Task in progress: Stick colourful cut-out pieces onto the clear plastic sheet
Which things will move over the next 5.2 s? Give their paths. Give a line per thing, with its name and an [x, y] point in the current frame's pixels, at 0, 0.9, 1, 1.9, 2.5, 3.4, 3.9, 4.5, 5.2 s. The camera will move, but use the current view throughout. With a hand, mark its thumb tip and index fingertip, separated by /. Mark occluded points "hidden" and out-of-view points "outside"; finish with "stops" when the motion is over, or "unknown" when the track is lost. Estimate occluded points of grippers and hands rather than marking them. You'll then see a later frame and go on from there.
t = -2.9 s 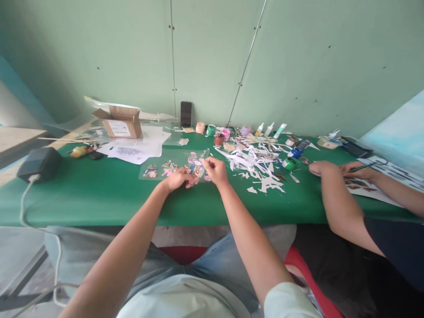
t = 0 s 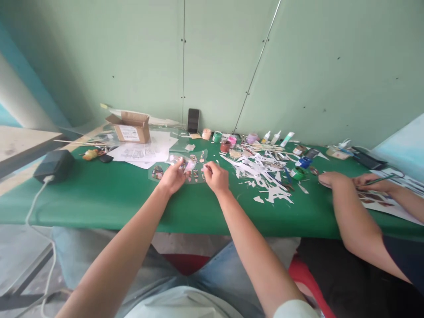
colourful paper cut-out with white back: [187, 165] [192, 170] [192, 170] [190, 168] [193, 168] [193, 168] [193, 169] [195, 171] [195, 172]
left hand: [186, 158]/[183, 161] [202, 171]/[198, 180] [202, 171]/[198, 180] [198, 167]/[193, 177] [199, 169]/[193, 177] [198, 175]/[191, 182] [199, 176]/[191, 183] [200, 180]/[192, 187] [203, 184]/[193, 192]
right hand: [205, 166]/[204, 170] [202, 167]/[203, 174] [202, 168]/[202, 173] [200, 172]/[199, 175] [202, 169]/[203, 170] [202, 172]/[201, 173] [203, 171]/[202, 170] [200, 167]/[200, 168] [214, 160]/[211, 165]

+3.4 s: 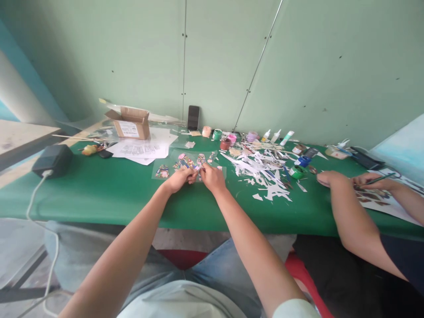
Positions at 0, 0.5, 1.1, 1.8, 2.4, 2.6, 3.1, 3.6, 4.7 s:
colourful paper cut-out with white back: [193, 165] [193, 166] [195, 168] [195, 169] [201, 162] [195, 160] [201, 165] [200, 159] [194, 173]
left hand: [197, 171]/[190, 178] [198, 172]/[191, 179] [199, 176]/[191, 183] [203, 181]/[192, 188] [195, 163]/[191, 167] [189, 158]/[184, 162] [192, 158]/[188, 162] [194, 161]/[192, 163] [202, 172]/[195, 170]
right hand: [202, 169]/[201, 170] [202, 168]/[201, 167] [199, 164]/[200, 165] [213, 157]/[211, 162] [207, 162]/[211, 170] [205, 163]/[208, 171] [212, 159]/[211, 169] [217, 156]/[213, 159] [213, 159]/[209, 162]

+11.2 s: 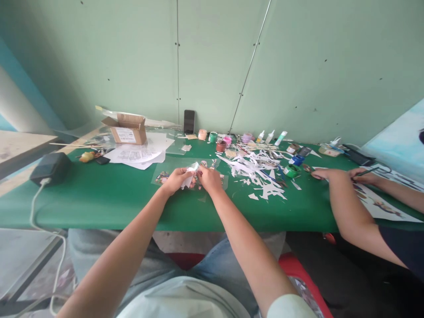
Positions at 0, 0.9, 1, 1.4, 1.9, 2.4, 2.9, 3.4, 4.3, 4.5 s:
colourful paper cut-out with white back: [189, 176] [190, 180] [191, 182] [189, 179] [166, 165] [170, 168] [178, 167] [180, 170] stops
left hand: [197, 172]/[193, 178] [199, 177]/[194, 184] [199, 180]/[195, 185] [196, 173]/[192, 174] [160, 157]/[160, 159] [166, 160]/[165, 161] [176, 157]/[174, 158] [180, 160]/[179, 161] stops
right hand: [197, 172]/[197, 174] [201, 170]/[200, 171] [203, 168]/[202, 169] [205, 165]/[205, 169] [191, 177]/[191, 167] [196, 175]/[193, 175] [254, 157]/[251, 158] [258, 156]/[257, 160] [264, 152]/[263, 150] [265, 150]/[265, 154]

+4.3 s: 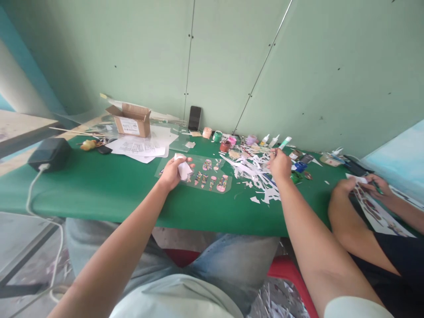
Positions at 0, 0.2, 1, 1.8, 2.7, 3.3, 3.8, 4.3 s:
right hand: [270, 155]/[268, 153] [271, 154]/[270, 157] [230, 166]/[231, 169] [215, 172]/[216, 172] [215, 172]/[216, 174] [215, 171]/[220, 173] [219, 173]/[219, 174] [232, 169]/[227, 169]

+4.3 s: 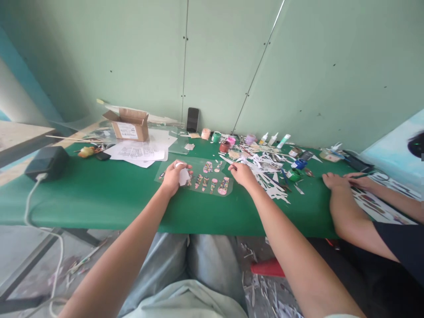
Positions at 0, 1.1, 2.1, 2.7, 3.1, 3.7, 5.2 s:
colourful paper cut-out with white back: [184, 175] [185, 177] [191, 167] [196, 167] [202, 170] [193, 170] [199, 182]
small dark metal craft tool: [225, 183] [224, 182] [213, 171] [217, 169] [217, 171] [206, 178] hidden
left hand: [188, 166]/[183, 166] [191, 167]/[186, 168] [190, 164]/[192, 160] [198, 175]/[199, 175] [204, 179]/[202, 168] [198, 171]/[192, 173] [200, 175]/[194, 178]
right hand: [233, 171]/[228, 171] [219, 184]/[218, 184] [206, 172]/[206, 173] [214, 170]/[213, 175] [213, 170]/[211, 174] [200, 176]/[204, 183] [201, 180]/[199, 178]

